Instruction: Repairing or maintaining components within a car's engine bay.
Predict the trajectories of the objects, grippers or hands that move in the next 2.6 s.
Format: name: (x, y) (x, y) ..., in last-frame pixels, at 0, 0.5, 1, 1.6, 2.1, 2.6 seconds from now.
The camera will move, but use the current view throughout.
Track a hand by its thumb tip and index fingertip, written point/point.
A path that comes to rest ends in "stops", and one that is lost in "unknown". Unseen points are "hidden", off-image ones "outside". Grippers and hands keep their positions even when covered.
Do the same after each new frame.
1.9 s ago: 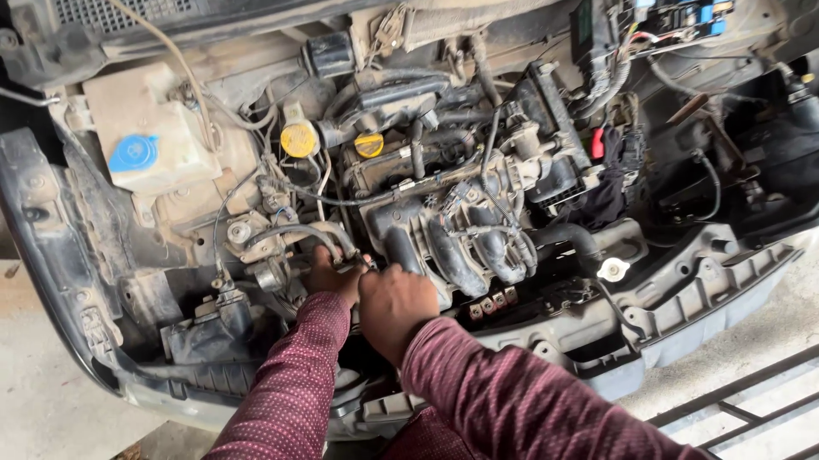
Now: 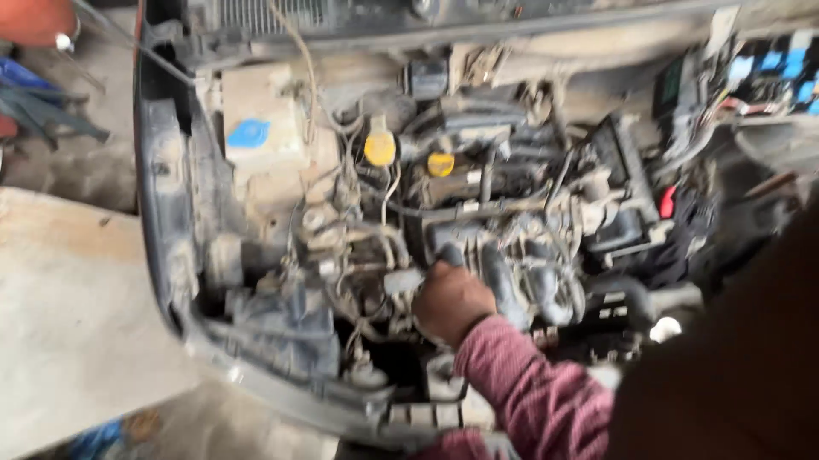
green-handled screwdriver: hidden hidden hidden hidden (435, 298) (455, 312)
right hand: (432, 293)/(439, 288) (438, 306)/(444, 301) (441, 306)/(447, 302) (423, 313)/(432, 320) (433, 311)/(442, 307) (449, 300)/(441, 301)

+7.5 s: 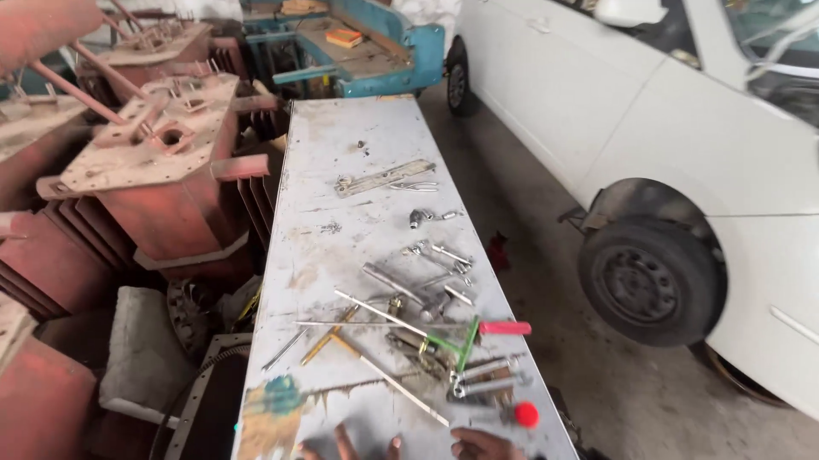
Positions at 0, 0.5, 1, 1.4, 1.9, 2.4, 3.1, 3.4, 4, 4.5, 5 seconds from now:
silver ring spanner: hidden (455, 323) (422, 357) (373, 442) outside outside hidden hidden hidden hidden hidden
right hand: (462, 450)/(456, 435) (462, 336)/(467, 327) (442, 376)/(440, 373) (367, 455)/(373, 437) outside outside unknown

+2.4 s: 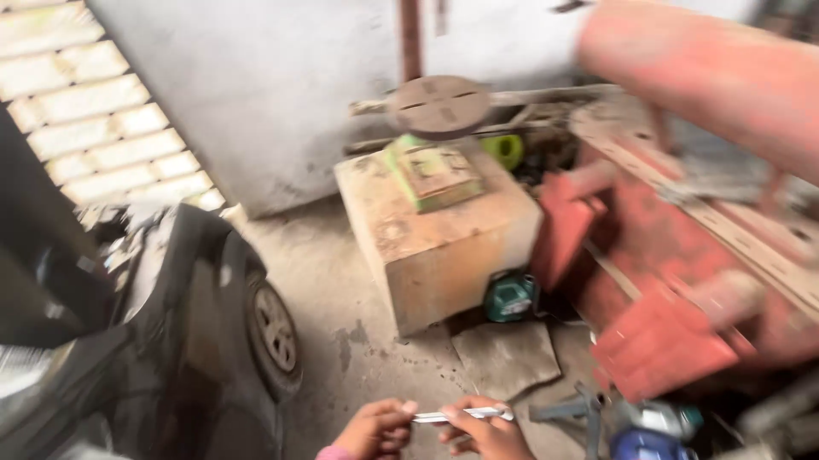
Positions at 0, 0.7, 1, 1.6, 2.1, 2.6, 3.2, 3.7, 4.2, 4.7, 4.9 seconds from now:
silver ring spanner: (450, 415) (275, 329) (196, 270) (98, 244) outside outside outside outside outside outside outside
left hand: (410, 408)/(401, 420) (237, 337)/(241, 350) (157, 286)/(167, 288) (67, 267)/(79, 270) outside outside outside unknown
right hand: (450, 411)/(449, 416) (284, 317)/(281, 324) (209, 254)/(210, 259) (103, 224)/(112, 227) outside outside outside outside outside outside outside

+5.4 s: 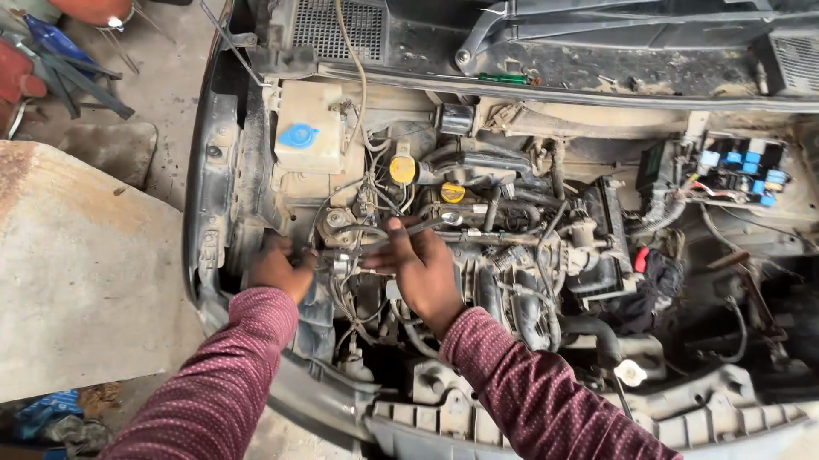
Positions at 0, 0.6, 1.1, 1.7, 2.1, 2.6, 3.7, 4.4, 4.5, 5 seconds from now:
silver ring spanner: (377, 254) (356, 155) (348, 144) (306, 128) (317, 151) (320, 147) (299, 117) (303, 131) (305, 125) (300, 107)
left hand: (310, 252)/(286, 241) (343, 249)/(310, 219) (345, 235)/(316, 207) (372, 228)/(329, 199) (333, 216)/(333, 204) (237, 91)/(178, 66) (259, 78)/(184, 83) (267, 80)/(194, 85) stops
right hand: (396, 222)/(385, 229) (349, 146)/(336, 151) (322, 146)/(326, 144) (291, 110)/(299, 111) (293, 127)/(295, 121) (303, 124)/(307, 120) (294, 91)/(293, 87) (300, 101)/(297, 95) (302, 94)/(299, 92) (292, 89)/(294, 101)

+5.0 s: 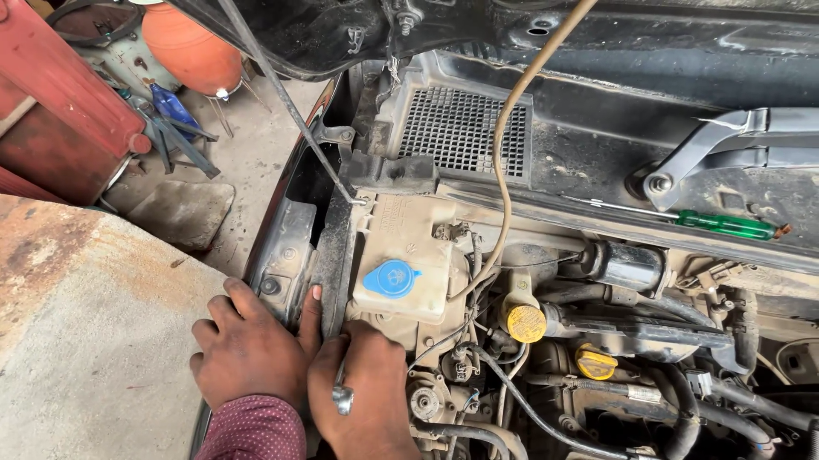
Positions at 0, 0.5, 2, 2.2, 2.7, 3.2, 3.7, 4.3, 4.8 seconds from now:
silver ring spanner: (343, 371) (349, 385) (338, 387) (339, 384) (332, 375) (334, 391) (337, 390) (326, 390) (350, 382)
left hand: (319, 297)/(225, 288) (313, 282)/(226, 282) (313, 276)/(224, 268) (312, 274)/(224, 269) (309, 274)/(221, 271) (311, 275)/(222, 271) (314, 278)/(229, 273) (317, 272)/(232, 268) (323, 265)/(238, 255)
right hand: (340, 343)/(340, 352) (346, 341)/(342, 329) (336, 350)/(342, 320) (339, 346)/(336, 326) (339, 333)/(339, 321) (338, 342)/(345, 314) (366, 350)/(351, 321) (349, 315)/(359, 310) (351, 332)/(371, 296)

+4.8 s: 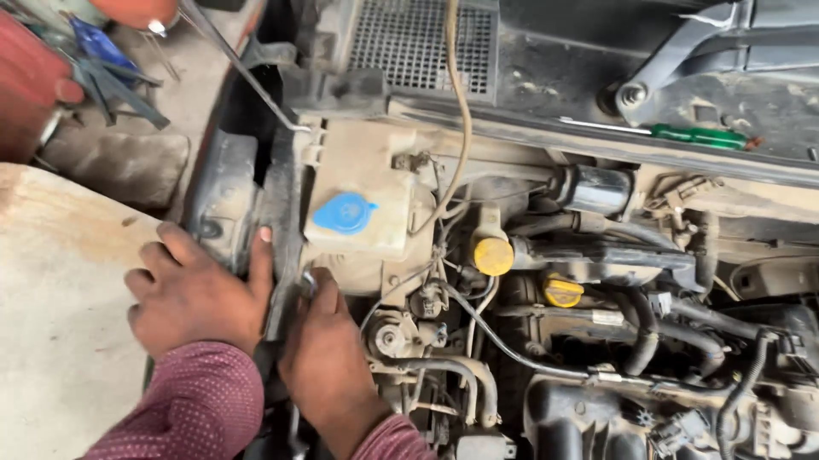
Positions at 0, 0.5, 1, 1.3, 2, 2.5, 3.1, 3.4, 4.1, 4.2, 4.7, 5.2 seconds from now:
silver ring spanner: (299, 364) (307, 367) (314, 362) (291, 319) (296, 335) (290, 369) (324, 353) (337, 326) (300, 373) (298, 376) (288, 358) (314, 321)
left hand: (260, 236)/(153, 231) (256, 244)/(146, 241) (254, 249)/(144, 250) (256, 248)/(145, 246) (261, 252)/(141, 251) (268, 245)/(142, 244) (262, 246)/(143, 251) (261, 252)/(141, 257) (262, 249)/(143, 259) (261, 250)/(142, 261) (258, 251)/(136, 258) (267, 251)/(146, 254)
right hand: (297, 310)/(318, 268) (304, 299)/(318, 274) (303, 290)/(307, 290) (304, 280)/(324, 287) (301, 282)/(293, 303) (287, 317)/(306, 273) (304, 299)/(304, 287) (310, 286)/(302, 283) (292, 325)/(302, 287) (301, 320)/(314, 286) (299, 271)/(306, 277) (298, 287)/(301, 294)

